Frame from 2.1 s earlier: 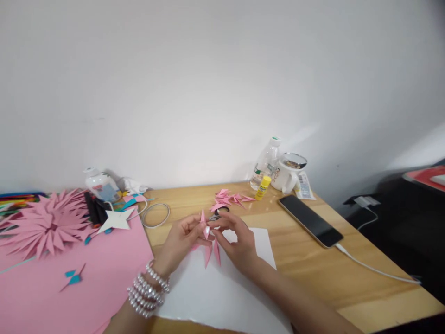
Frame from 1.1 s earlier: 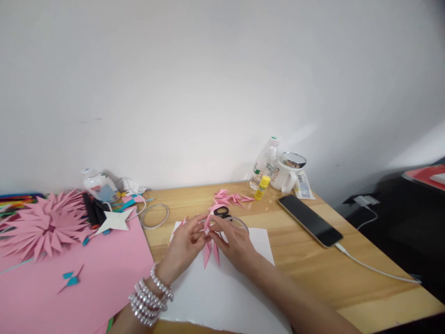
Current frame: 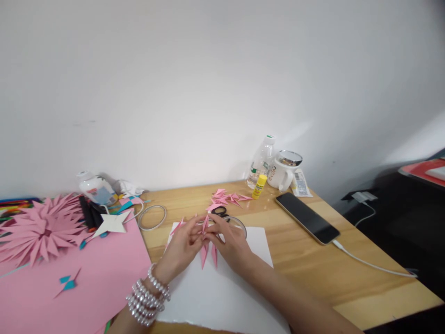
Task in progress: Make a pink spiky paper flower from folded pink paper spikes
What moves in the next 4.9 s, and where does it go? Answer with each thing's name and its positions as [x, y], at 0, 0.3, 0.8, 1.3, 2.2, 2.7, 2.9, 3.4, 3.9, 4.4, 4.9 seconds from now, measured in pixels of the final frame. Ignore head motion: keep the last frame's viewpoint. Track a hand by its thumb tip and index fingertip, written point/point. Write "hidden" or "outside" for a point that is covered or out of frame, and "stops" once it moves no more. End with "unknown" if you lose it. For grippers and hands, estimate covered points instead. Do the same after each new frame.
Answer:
left hand: [210, 236]/[212, 219] [208, 237]/[210, 219] [209, 236]/[205, 211] [209, 233]/[202, 210] [208, 233]/[200, 209] [208, 232]/[200, 207] [208, 231]/[199, 208] [207, 228]/[204, 214] [205, 227]/[202, 218] [207, 227]/[211, 221] [206, 228]/[199, 221]
right hand: [208, 232]/[206, 215] [210, 234]/[203, 221] [210, 231]/[210, 216] [210, 231]/[212, 213] [210, 230]/[214, 212] [211, 229]/[217, 206] [211, 229]/[216, 207] [212, 229]/[218, 208] [212, 229]/[218, 207] [212, 226]/[221, 204] [212, 226]/[221, 204]

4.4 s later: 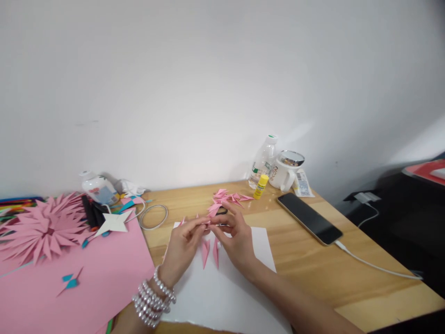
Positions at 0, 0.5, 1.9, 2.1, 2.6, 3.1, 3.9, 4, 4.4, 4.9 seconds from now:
folded pink paper spike: [211, 216] [209, 219] [209, 226] stops
left hand: [209, 226]/[212, 221] [208, 227]/[201, 220] [208, 231]/[204, 226] [208, 232]/[204, 228] stops
right hand: [214, 226]/[223, 204] [214, 226]/[223, 203] [213, 230]/[215, 210] [210, 230]/[215, 213] [210, 230]/[216, 214] [210, 231]/[216, 216] [210, 231]/[217, 218] [210, 231]/[217, 218] [211, 231]/[215, 216] [212, 231]/[217, 221]

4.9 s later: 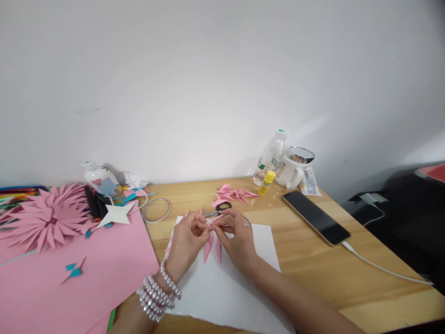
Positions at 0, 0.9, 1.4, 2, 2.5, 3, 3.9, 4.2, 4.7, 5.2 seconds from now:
folded pink paper spike: [212, 223] [211, 223] [212, 223] [210, 223] [211, 223] [209, 225] [202, 216] [193, 207] [181, 200] [203, 212]
folded pink paper spike: [207, 248] [207, 248] [207, 248] [207, 248] [207, 248] [207, 248] [207, 248] [207, 248] [207, 247] [223, 212]
left hand: [211, 230]/[207, 226] [211, 229]/[206, 225] [213, 229]/[207, 224] [211, 229]/[206, 224] [211, 230]/[208, 223] [211, 223]/[214, 214] [205, 217]/[204, 214] [196, 208]/[194, 204] [184, 202]/[182, 199] [205, 215]/[205, 208]
right hand: [216, 226]/[222, 216] [215, 227]/[220, 222] [217, 228]/[221, 226] [216, 228]/[220, 226] [216, 228]/[220, 229] [219, 229]/[223, 230] [230, 213]/[237, 212] [242, 209]/[243, 199] [215, 246]/[197, 227] [227, 209]/[225, 196]

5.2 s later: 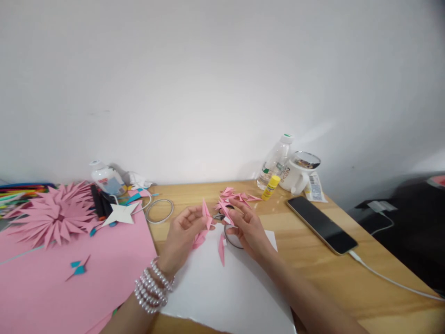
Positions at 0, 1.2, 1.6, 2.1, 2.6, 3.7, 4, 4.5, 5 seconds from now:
folded pink paper spike: [227, 215] [216, 221] [221, 215] [219, 217] [217, 217] stops
left hand: [209, 217]/[209, 211] [212, 221]/[213, 216] [215, 224]/[215, 220] [217, 225]/[213, 221] [215, 224]/[212, 220] [215, 225]/[210, 223] [215, 226]/[209, 224] [215, 226]/[207, 225] [217, 228]/[215, 230]
right hand: [231, 212]/[229, 199] [222, 223]/[220, 211] [225, 222]/[225, 207] [220, 223]/[221, 212] [220, 225]/[220, 214] [217, 227]/[218, 218] [216, 228]/[219, 213] [215, 230]/[218, 214] [214, 229]/[220, 209]

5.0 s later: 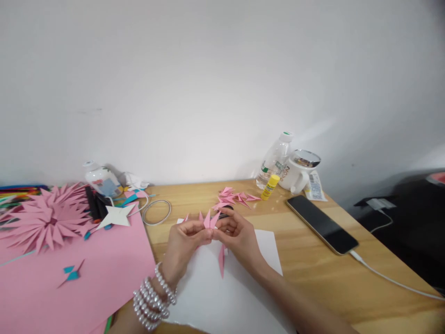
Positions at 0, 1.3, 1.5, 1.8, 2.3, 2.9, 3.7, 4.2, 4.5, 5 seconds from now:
folded pink paper spike: [207, 222] [212, 235] [207, 220] [204, 217] [205, 220] [207, 222] [202, 223] stops
folded pink paper spike: [214, 222] [220, 236] [214, 220] [211, 216] [211, 220] [212, 222] [208, 224] stops
right hand: [212, 232]/[219, 211] [220, 234]/[222, 218] [220, 228]/[226, 209] [223, 229]/[228, 208] [219, 231]/[218, 214] [218, 231]/[218, 214] [217, 233]/[213, 215] [217, 234]/[213, 219] stops

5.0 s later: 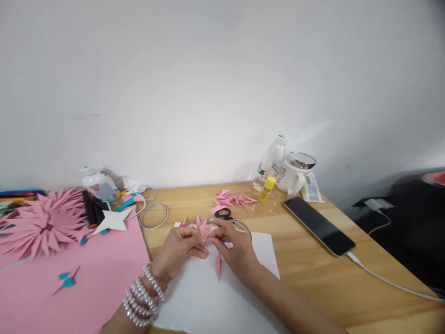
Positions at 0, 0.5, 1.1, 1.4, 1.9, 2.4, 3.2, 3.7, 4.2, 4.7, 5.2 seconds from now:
left hand: [209, 233]/[206, 243] [209, 234]/[208, 243] [208, 232]/[206, 243] [212, 234]/[209, 243] [215, 234]/[211, 236] [215, 235]/[211, 223] [215, 233]/[209, 226] [217, 240]/[214, 230] [216, 235]/[211, 238] [214, 236]/[209, 238] [213, 236]/[208, 236]
right hand: [213, 238]/[210, 223] [213, 237]/[211, 224] [213, 239]/[209, 226] [215, 238]/[213, 224] [214, 232]/[221, 215] [217, 234]/[217, 215] [217, 235]/[214, 215] [215, 237]/[214, 216] [213, 239]/[209, 218] stops

